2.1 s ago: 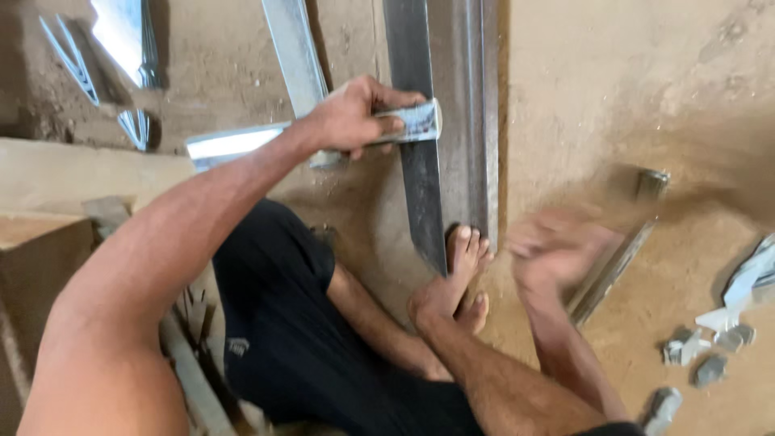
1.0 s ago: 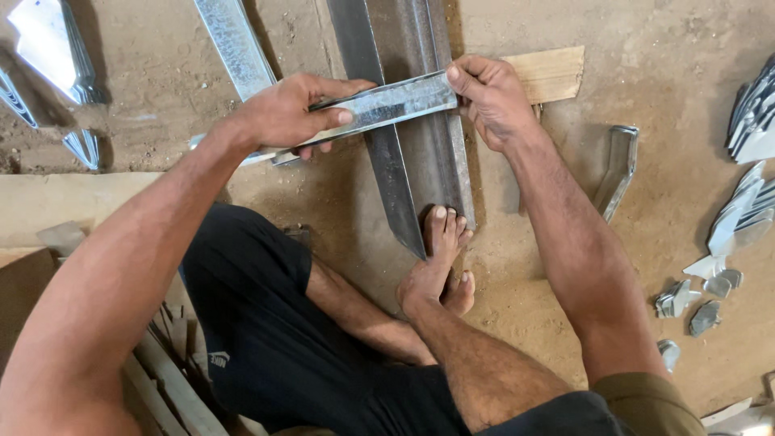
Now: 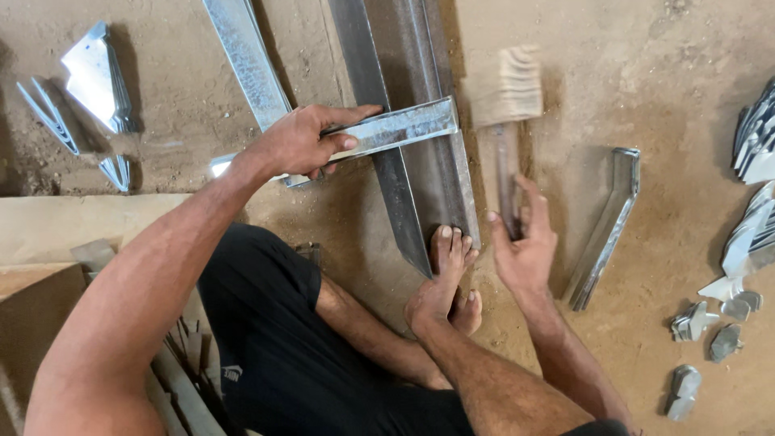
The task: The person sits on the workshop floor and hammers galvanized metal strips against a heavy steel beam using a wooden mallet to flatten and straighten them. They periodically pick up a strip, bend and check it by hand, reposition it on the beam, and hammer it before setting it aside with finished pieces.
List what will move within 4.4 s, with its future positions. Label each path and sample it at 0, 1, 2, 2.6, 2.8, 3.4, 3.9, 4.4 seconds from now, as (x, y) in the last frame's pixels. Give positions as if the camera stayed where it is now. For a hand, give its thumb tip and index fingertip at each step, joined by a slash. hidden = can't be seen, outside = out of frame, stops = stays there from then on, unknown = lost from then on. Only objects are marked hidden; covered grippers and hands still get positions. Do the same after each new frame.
wooden mallet: (506, 119) (520, 143) outside (635, 67) (492, 126) (523, 106) (491, 107) (491, 107)
bent galvanized metal strips: (341, 140) (334, 130) (338, 116) (322, 128) (306, 135) (311, 124) (520, 209) (619, 212)
left hand: (355, 144)/(380, 109) (354, 131)/(375, 101) (349, 117)/(367, 95) (329, 130)/(347, 108) (290, 141)/(307, 123) (296, 133)/(311, 111) (482, 216)/(499, 210) (419, 192)/(419, 180)
right hand: (507, 215)/(532, 184) (483, 223)/(508, 199) (530, 167)/(532, 173) (560, 193)/(535, 213) (490, 212)/(487, 234) (496, 180)/(514, 177) (567, 191)/(567, 176) (630, 179)/(662, 175)

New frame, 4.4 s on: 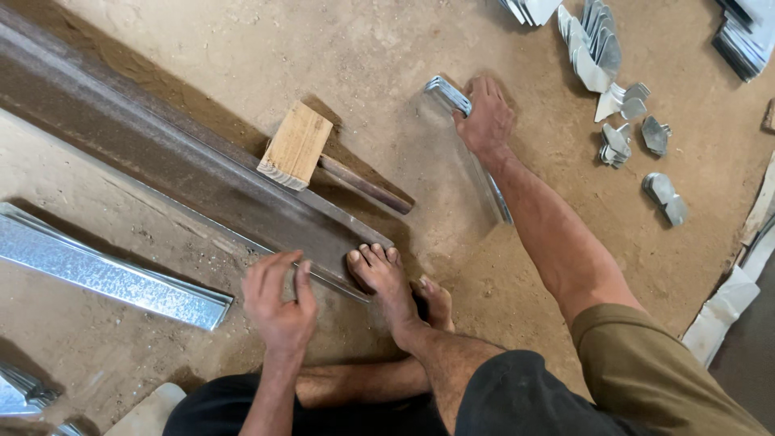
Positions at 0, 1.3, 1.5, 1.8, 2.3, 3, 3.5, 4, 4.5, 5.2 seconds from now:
bunch of flat galvanized strips: hidden hidden hidden (102, 265) (104, 267) (99, 272) (191, 275) (237, 286) (250, 290) (254, 290)
left hand: (307, 262)/(298, 255) (370, 303)/(357, 272) (182, 264)/(160, 259) (102, 239)/(46, 279) (109, 257)/(74, 279) (96, 257)/(57, 267) (208, 267)/(155, 239) (250, 298)/(189, 241) (255, 297)/(203, 245) (255, 289)/(205, 244)
right hand: (459, 109)/(472, 89) (376, 194)/(368, 179) (368, 183)/(369, 169) (369, 185)/(366, 171) (374, 186)/(371, 172) (364, 204)/(362, 186) (309, 334)/(285, 294) (314, 360)/(290, 303) stops

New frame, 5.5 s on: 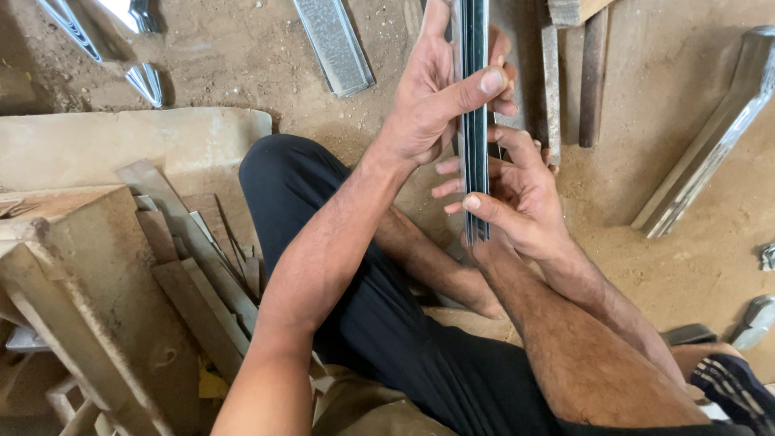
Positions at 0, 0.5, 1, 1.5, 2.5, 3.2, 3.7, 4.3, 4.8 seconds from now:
left hand: (496, 79)/outside (491, 76)/outside (491, 76)/outside (488, 75)/outside (485, 65)/(483, 2) (480, 65)/(482, 0) (485, 67)/outside (488, 65)/outside (510, 76)/(506, 4)
right hand: (470, 199)/(478, 132) (466, 194)/(473, 133) (468, 193)/(476, 132) (464, 211)/(473, 133) (471, 199)/(477, 130) (472, 188)/(473, 128) (467, 191)/(470, 126) (478, 178)/(469, 123) (489, 155)/(494, 110)

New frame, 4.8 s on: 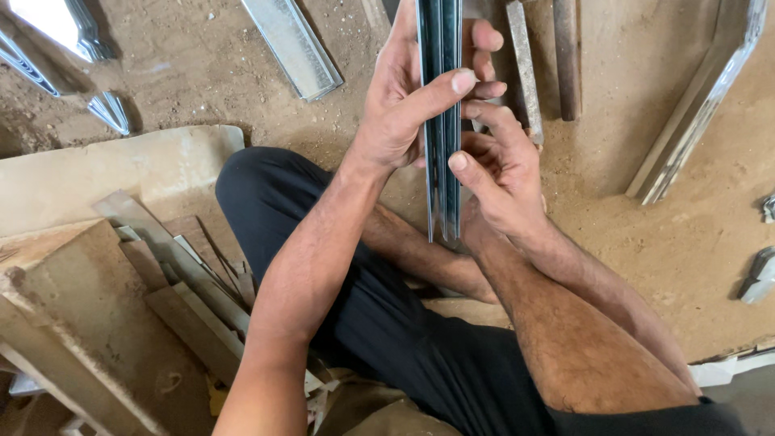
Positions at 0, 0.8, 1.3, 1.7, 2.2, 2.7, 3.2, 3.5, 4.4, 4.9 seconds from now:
bunch of flat galvanized strips: (441, 79) (442, 79) (442, 69) (356, 27) (219, 27) (435, 57) (436, 63) (434, 64) outside hidden
flat galvanized strip: hidden hidden (455, 77) (381, 13) outside stops
left hand: (465, 74)/(453, 1) (464, 75)/(455, 5) (466, 69)/outside (383, 29)/outside outside (474, 62)/outside (474, 64)/outside (472, 62)/outside (470, 57)/outside (477, 162)/(495, 129)
right hand: (456, 156)/(457, 107) (455, 158)/(453, 108) (458, 142)/(461, 98) (409, 91)/(404, 69) (349, 83)/(350, 27) (448, 183)/(448, 124) (454, 191)/(452, 130) (453, 195)/(448, 126) (454, 162)/(464, 139) (468, 105)/(464, 109)

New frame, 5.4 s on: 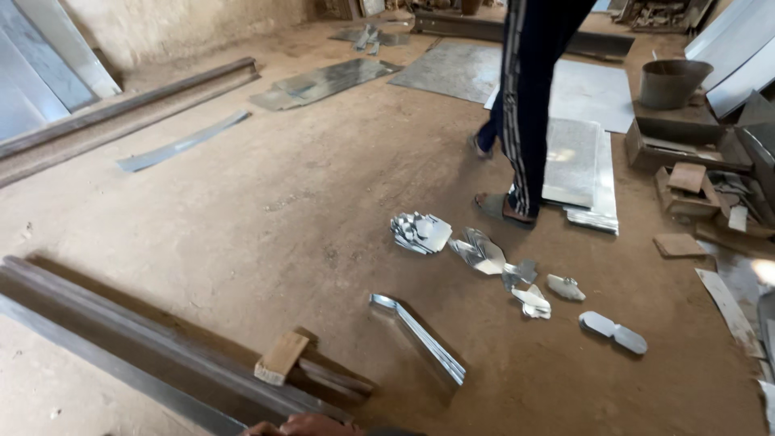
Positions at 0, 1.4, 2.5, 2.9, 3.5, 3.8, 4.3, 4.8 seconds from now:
wooden mallet: (295, 363) (295, 363) (295, 363) (295, 363) (306, 364) (341, 389) (366, 383) (398, 375)
bunch of flat galvanized strips: hidden outside (227, 433) (231, 428) (220, 435) (242, 430) outside outside
left hand: (292, 402)/(284, 392) outside (233, 433)/outside outside outside outside outside outside
right hand: outside outside/(295, 428) outside outside (352, 391)/(361, 382) (374, 423)/(385, 432) outside (394, 400)/(392, 392)

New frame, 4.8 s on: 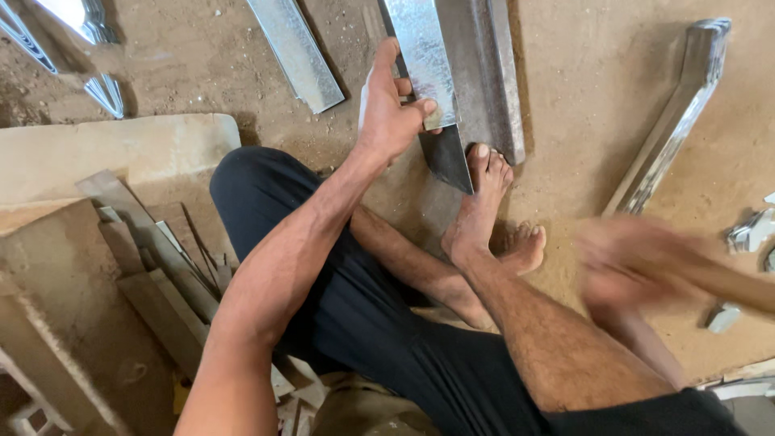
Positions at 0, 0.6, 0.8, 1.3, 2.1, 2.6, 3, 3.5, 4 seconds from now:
wooden mallet: (714, 276) (614, 116) (616, 107) (611, 127) outside outside outside outside outside
bunch of flat galvanized strips: (419, 39) (434, 64) (432, 69) (428, 60) (420, 31) stops
left hand: (429, 104)/(408, 46) (444, 140)/(419, 89) (442, 141)/(420, 92) (446, 154)/(423, 105) outside outside outside outside outside
right hand: (621, 231)/(615, 204) (614, 190)/(635, 182) (623, 187)/(644, 179) (604, 201)/(623, 194) outside/(504, 36) outside/(492, 22) outside/(497, 29) outside outside

